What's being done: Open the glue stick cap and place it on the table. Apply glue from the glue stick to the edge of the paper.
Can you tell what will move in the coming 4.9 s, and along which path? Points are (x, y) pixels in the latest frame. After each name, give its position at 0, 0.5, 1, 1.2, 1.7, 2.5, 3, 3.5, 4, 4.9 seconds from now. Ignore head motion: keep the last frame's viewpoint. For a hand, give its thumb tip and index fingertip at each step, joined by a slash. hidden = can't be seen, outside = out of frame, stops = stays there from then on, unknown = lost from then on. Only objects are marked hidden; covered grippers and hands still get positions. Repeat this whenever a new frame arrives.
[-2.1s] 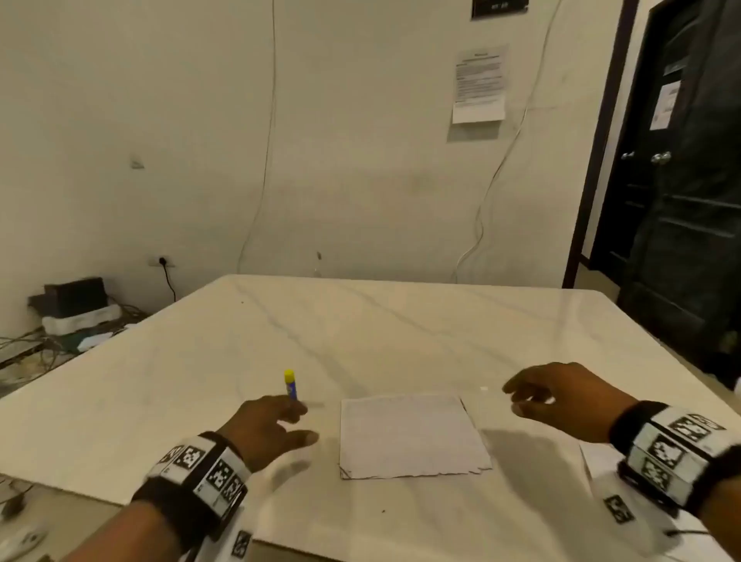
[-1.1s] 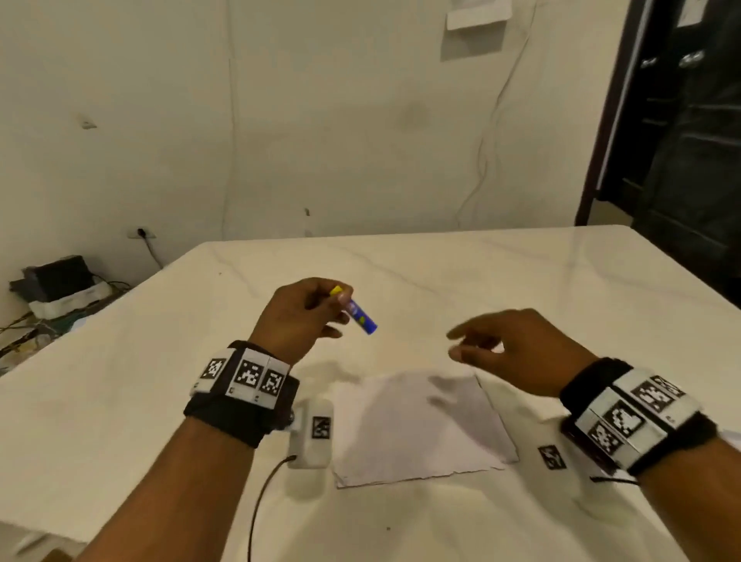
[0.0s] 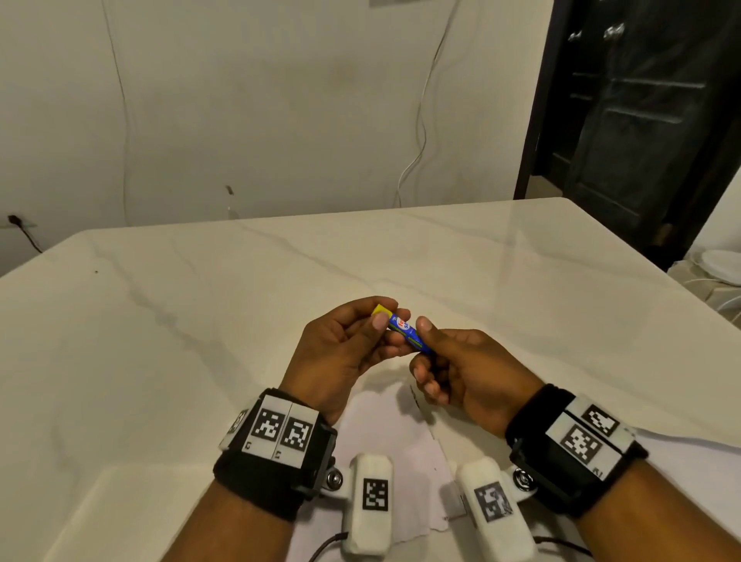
blue glue stick: (408, 333) (403, 328) (411, 320) (415, 316) (404, 328) (401, 327) (399, 313) (389, 319) stops
yellow glue stick cap: (381, 312) (377, 311) (364, 304) (327, 292) (166, 350) (160, 363) (157, 372) stops
left hand: (382, 316)/(392, 308) (379, 316)/(390, 307) (366, 306)/(377, 298) (335, 295)/(340, 287) (173, 359)/(171, 346) (262, 336)/(244, 299) (393, 320)/(395, 303) (381, 320)/(390, 311) (381, 318)/(392, 309) (378, 315)/(393, 304)
right hand: (418, 318)/(396, 349) (420, 326)/(400, 338) (427, 329)/(410, 320) (433, 325)/(415, 312) (429, 335)/(409, 315) (430, 337)/(402, 320) (425, 317)/(398, 312) (422, 316)/(404, 338) (418, 317)/(408, 352) (419, 313)/(410, 364)

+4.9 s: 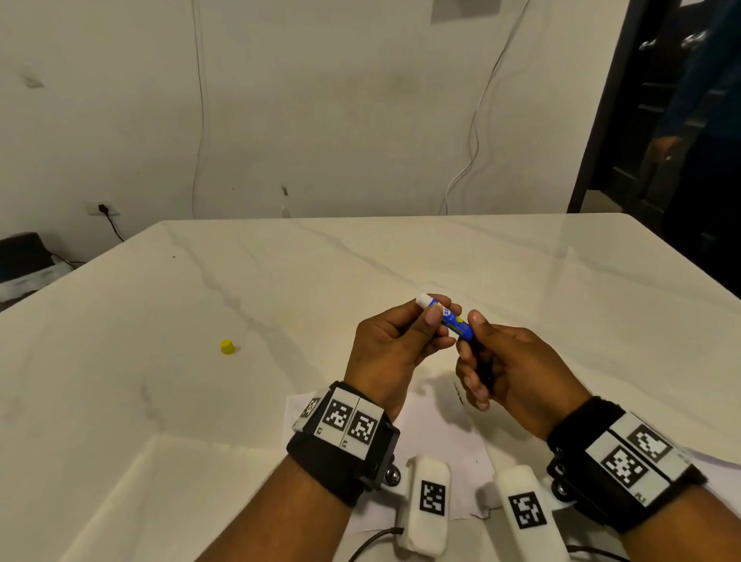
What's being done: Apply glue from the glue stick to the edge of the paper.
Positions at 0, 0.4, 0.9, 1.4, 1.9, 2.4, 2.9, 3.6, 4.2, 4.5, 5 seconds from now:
blue glue stick: (447, 317) (443, 315) (440, 310) (438, 308) (442, 308) (453, 300) (311, 390) (289, 389) (291, 398) (273, 486) (286, 498)
left hand: (432, 311)/(446, 302) (433, 311)/(447, 303) (428, 306)/(442, 298) (429, 305)/(441, 297) (438, 310)/(450, 300) (335, 382)/(332, 343) (297, 396)/(301, 369) (296, 401)/(298, 387) (292, 398)/(297, 379) (291, 399)/(298, 367) (293, 400)/(300, 366)
right hand: (471, 312)/(459, 359) (468, 315)/(458, 348) (460, 317)/(456, 337) (465, 316)/(450, 342) (467, 318)/(446, 328) (478, 314)/(460, 301) (307, 392)/(302, 392) (280, 399)/(290, 392) (280, 410)/(291, 403) (262, 501)/(267, 495) (271, 511)/(278, 504)

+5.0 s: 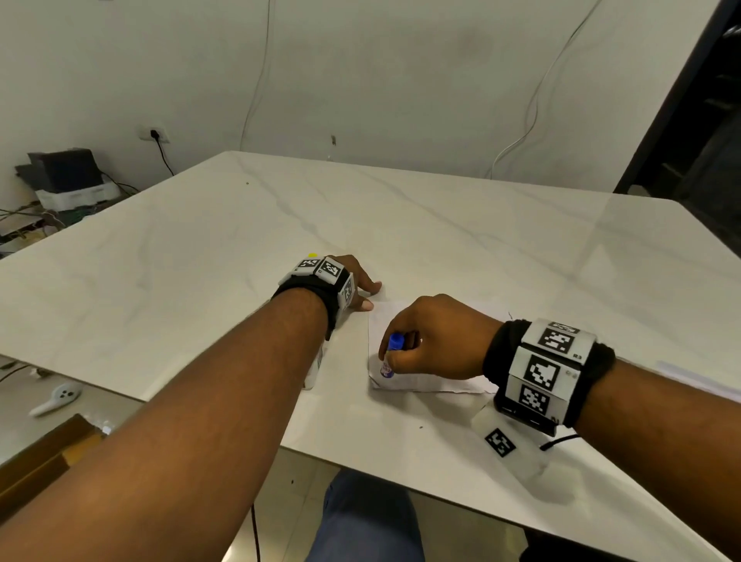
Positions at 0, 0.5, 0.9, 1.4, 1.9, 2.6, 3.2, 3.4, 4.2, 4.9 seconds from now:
blue glue stick: (393, 352) (433, 347) (475, 356) (456, 354) (559, 344) (517, 299) (521, 303) (514, 293) (452, 284) (433, 287)
left hand: (375, 303)/(377, 280) (373, 302)/(376, 279) (373, 305)/(377, 283) (426, 322)/(402, 265) (459, 364)/(489, 304) (458, 363)/(492, 318) (458, 363)/(491, 318) (459, 363)/(491, 319) (388, 326)/(359, 268) (392, 339)/(353, 303)
right hand: (385, 356)/(383, 358) (425, 358)/(427, 359) (469, 364)/(464, 363) (451, 360)/(446, 358) (554, 347)/(549, 352) (515, 300)/(513, 307) (516, 302)/(514, 308) (509, 295)/(507, 300) (450, 283)/(442, 287) (428, 284)/(429, 291)

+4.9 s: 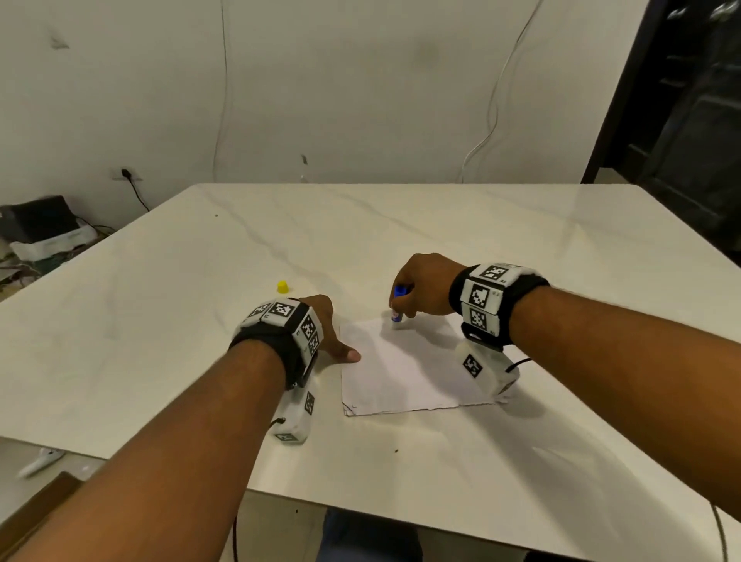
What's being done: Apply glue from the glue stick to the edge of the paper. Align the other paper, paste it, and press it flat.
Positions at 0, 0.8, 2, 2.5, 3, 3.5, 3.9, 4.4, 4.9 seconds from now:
blue glue stick: (399, 302) (393, 305) (480, 360) (361, 372) (358, 354) (358, 314) (363, 350) (410, 326) (435, 284)
left hand: (365, 360)/(325, 326) (372, 352)/(327, 332) (373, 350)/(330, 329) (366, 352)/(331, 334) (359, 323)/(332, 329) (342, 306)/(336, 322) (343, 310)/(327, 312) (343, 318)/(326, 318) (435, 303)/(426, 271)
right hand: (394, 301)/(396, 307) (388, 305)/(394, 312) (472, 365)/(476, 370) (355, 381)/(356, 380) (351, 362)/(350, 361) (357, 321)/(356, 325) (357, 359)/(360, 362) (423, 325)/(415, 325) (458, 278)/(426, 300)

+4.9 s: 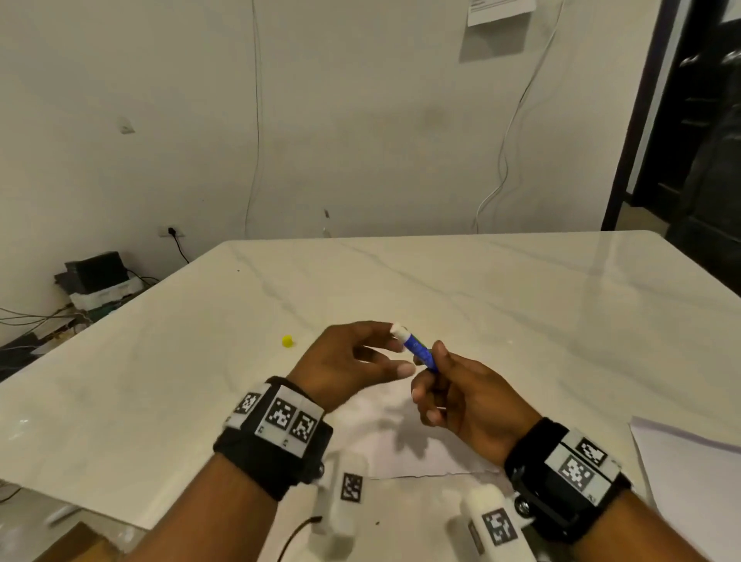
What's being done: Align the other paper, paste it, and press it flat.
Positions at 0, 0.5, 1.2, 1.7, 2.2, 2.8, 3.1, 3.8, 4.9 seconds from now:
blue glue stick: (415, 346) (323, 339) (278, 363) stops
white paper sheet with a curled edge: (692, 481) (692, 481) (692, 481) (692, 481) (692, 481) outside (576, 397) (371, 417) (408, 394)
left hand: (412, 367)/(407, 333) (333, 348)/(330, 342) (285, 368)/(272, 363) (275, 371)/(259, 361) (436, 399)/(447, 394) (496, 434)/(503, 430) (466, 365)/(524, 419) (296, 380)/(312, 366) (349, 431)/(353, 346)
right hand: (436, 341)/(407, 362) (419, 367)/(396, 370) (414, 376)/(393, 378) (417, 377)/(397, 378) (558, 376)/(543, 368) (674, 409)/(662, 400) (559, 340)/(553, 336) (483, 377)/(480, 351) (482, 381)/(468, 344)

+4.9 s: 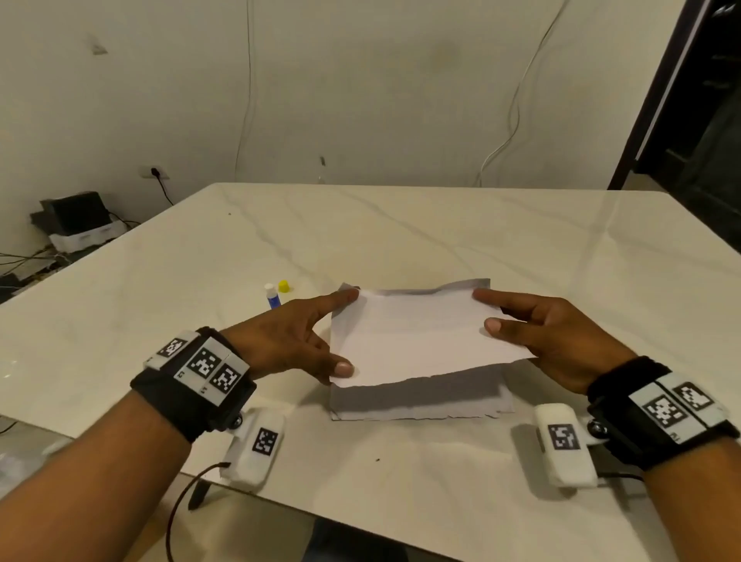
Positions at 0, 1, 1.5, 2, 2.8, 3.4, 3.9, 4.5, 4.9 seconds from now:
white paper sheet with a curled edge: (419, 335) (415, 362) (416, 365) (413, 366) (397, 371) (406, 373) (397, 361) (380, 382) (390, 379)
left hand: (353, 372)/(357, 289) (345, 405)/(356, 317) (348, 405)/(355, 316) (342, 411)/(354, 321) (338, 407)/(347, 316) (336, 413)/(344, 319) (335, 408)/(325, 313) (340, 414)/(337, 330) (336, 407)/(330, 312)
right hand: (491, 328)/(477, 292) (476, 377)/(464, 312) (476, 380)/(469, 314) (474, 381)/(468, 317) (421, 385)/(415, 329) (502, 422)/(486, 402) (356, 434)/(343, 414) (348, 374)/(336, 330) (356, 350)/(345, 324)

